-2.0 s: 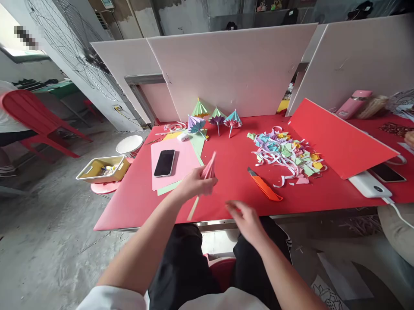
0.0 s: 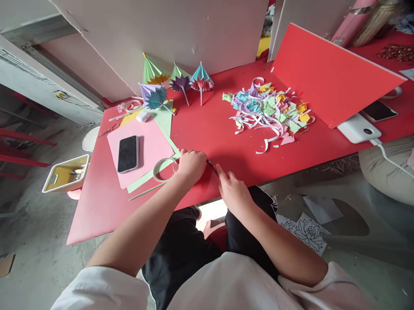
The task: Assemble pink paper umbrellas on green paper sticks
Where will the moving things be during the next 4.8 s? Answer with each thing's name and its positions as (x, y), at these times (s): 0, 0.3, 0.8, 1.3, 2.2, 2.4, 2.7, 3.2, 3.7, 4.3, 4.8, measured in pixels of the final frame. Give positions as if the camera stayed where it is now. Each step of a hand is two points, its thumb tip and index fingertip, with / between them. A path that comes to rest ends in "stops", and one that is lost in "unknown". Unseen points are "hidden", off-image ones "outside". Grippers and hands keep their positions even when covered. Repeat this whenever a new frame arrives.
pink paper umbrella with green stick: (155, 188) (156, 187) (157, 187) (157, 186) (196, 172) (199, 168) (203, 168) (203, 166) (183, 178) (160, 161) (171, 172)
orange utility knife: (213, 167) (213, 167) (212, 168) (212, 168) (235, 155) stops
left hand: (201, 163)/(202, 170) (202, 163)/(203, 169) (202, 163)/(203, 167) (200, 163)/(203, 166) (202, 163)/(202, 165) (202, 163)/(203, 165) (204, 164)/(207, 164) (205, 165)/(206, 169) (191, 163)/(194, 166) (135, 127)/(134, 119) (143, 130)/(148, 127)
right hand: (223, 182)/(218, 166) (221, 182)/(217, 166) (225, 184)/(217, 167) (227, 187)/(217, 169) (217, 161)/(214, 153) (209, 163)/(207, 160) (211, 162)/(209, 163) (211, 162)/(210, 164) (237, 130)/(236, 133) (220, 158)/(215, 150) (180, 196)/(186, 197)

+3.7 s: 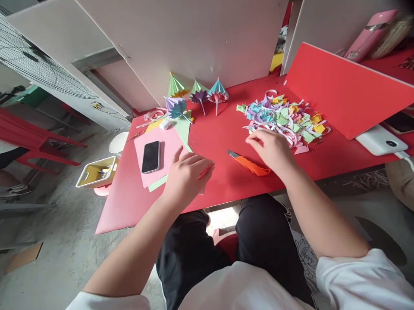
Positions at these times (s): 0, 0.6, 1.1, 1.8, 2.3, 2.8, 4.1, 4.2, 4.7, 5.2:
pink paper umbrella with green stick: (202, 179) (187, 162) (194, 173) (198, 172) (198, 176) hidden (197, 169) stops
orange utility knife: (250, 164) (250, 164) (250, 164) (250, 164) (250, 164) (250, 164) (233, 167) stops
left hand: (210, 166)/(212, 169) (172, 134)/(171, 128) (178, 137)/(180, 134) (177, 139)/(180, 129) (185, 142)/(188, 136) unknown
right hand: (251, 139)/(250, 141) (236, 163)/(230, 156) (199, 195)/(203, 197) (206, 196)/(201, 198) (205, 199)/(199, 202) (213, 189)/(209, 184) (240, 182)/(236, 166) (240, 182)/(235, 166) (238, 185)/(233, 168) (240, 188)/(234, 170)

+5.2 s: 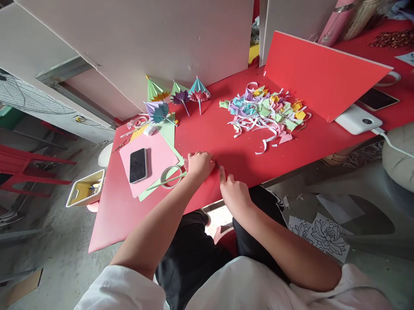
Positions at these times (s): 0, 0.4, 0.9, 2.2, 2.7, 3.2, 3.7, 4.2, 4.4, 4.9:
pink paper umbrella with green stick: (184, 171) (181, 171) (196, 168) (194, 187) (183, 168) (182, 171) (180, 171) (176, 176) stops
orange utility knife: (219, 167) (222, 168) (230, 156) (234, 158) (225, 157) (237, 167) (225, 172) (220, 174) (216, 169) (212, 171)
left hand: (211, 162)/(212, 165) (209, 160)/(209, 163) (203, 162)/(204, 163) (200, 164)/(204, 160) (196, 163)/(202, 166) (210, 165)/(213, 171) (205, 166)/(208, 171) (202, 165)/(202, 172) stops
right hand: (229, 185)/(222, 167) (234, 178)/(227, 164) (233, 162)/(232, 152) (254, 127)/(255, 131) (227, 162)/(227, 152) (239, 169)/(234, 160) (229, 180)/(224, 170) (225, 182)/(223, 176) (221, 179)/(220, 178) (216, 182)/(215, 174)

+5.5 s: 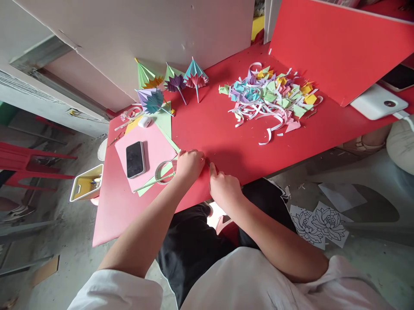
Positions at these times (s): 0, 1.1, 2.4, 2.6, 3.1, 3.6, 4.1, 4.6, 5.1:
pink paper umbrella with green stick: (174, 173) (172, 173) (190, 162) (189, 163) (185, 163) (188, 169) (198, 163) stops
orange utility knife: (210, 165) (235, 148) (248, 162) (242, 159) (240, 160) (238, 157) (234, 156) (233, 151) (229, 149)
left hand: (199, 159)/(203, 163) (203, 160)/(204, 164) (171, 176)/(169, 177) (172, 179)/(170, 178) (169, 181)/(170, 179) (204, 145)/(206, 142) (223, 147)/(220, 145) stops
right hand: (218, 182)/(212, 163) (240, 157)/(237, 144) (250, 147)/(250, 140) (246, 145)/(247, 138) (244, 147)/(245, 141) (242, 148)/(242, 139) (237, 154)/(232, 144) stops

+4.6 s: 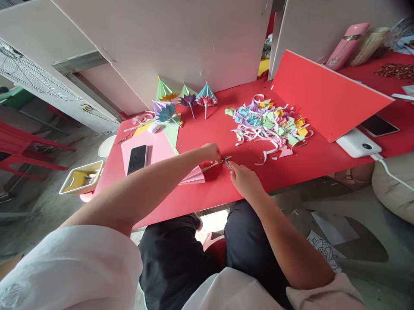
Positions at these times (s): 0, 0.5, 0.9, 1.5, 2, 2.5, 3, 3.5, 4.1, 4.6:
pink paper umbrella with green stick: (195, 176) (196, 175) (196, 176) (196, 176) (197, 176) (197, 177) (197, 177) (199, 181) (198, 178) (181, 161)
orange utility knife: (230, 167) (227, 165) (226, 166) (226, 165) (225, 164) (226, 166) (227, 169) (229, 176) (251, 160) (248, 159)
left hand: (221, 163)/(219, 162) (221, 164)/(218, 162) (222, 164)/(218, 162) (221, 164)/(219, 162) (221, 164)/(219, 161) (220, 165)/(219, 162) (222, 167)/(220, 164) (225, 172)/(224, 169) (227, 173)/(223, 169) (223, 167)/(222, 169)
right hand: (233, 172)/(230, 163) (231, 171)/(229, 161) (230, 172)/(228, 162) (231, 172)/(228, 162) (233, 177)/(228, 162) (232, 182)/(228, 164) (234, 187)/(230, 169) (238, 193)/(234, 175) (253, 167)/(251, 153) (235, 161)/(231, 154)

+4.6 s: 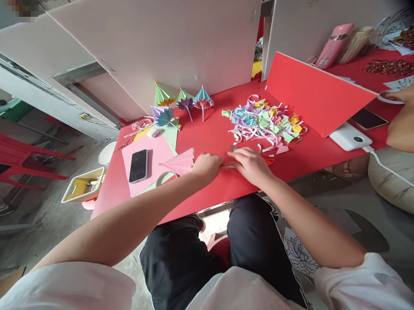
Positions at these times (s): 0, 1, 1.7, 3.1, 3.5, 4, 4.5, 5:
pink paper umbrella with green stick: (182, 163) (174, 164) (200, 136) (184, 139) (188, 136) (187, 140) (190, 139) (190, 139)
left hand: (222, 166)/(221, 168) (216, 160)/(217, 163) (208, 188)/(216, 184) (192, 174)/(195, 174) (195, 176)/(201, 178) (193, 176)/(198, 177) (198, 179)/(202, 180) (198, 179)/(201, 180)
right hand: (234, 160)/(229, 153) (243, 148)/(237, 149) (209, 167)/(209, 174) (185, 152)/(186, 153) (190, 145)/(191, 146) (190, 152)/(188, 155) (193, 145)/(194, 147) (192, 147)/(192, 148)

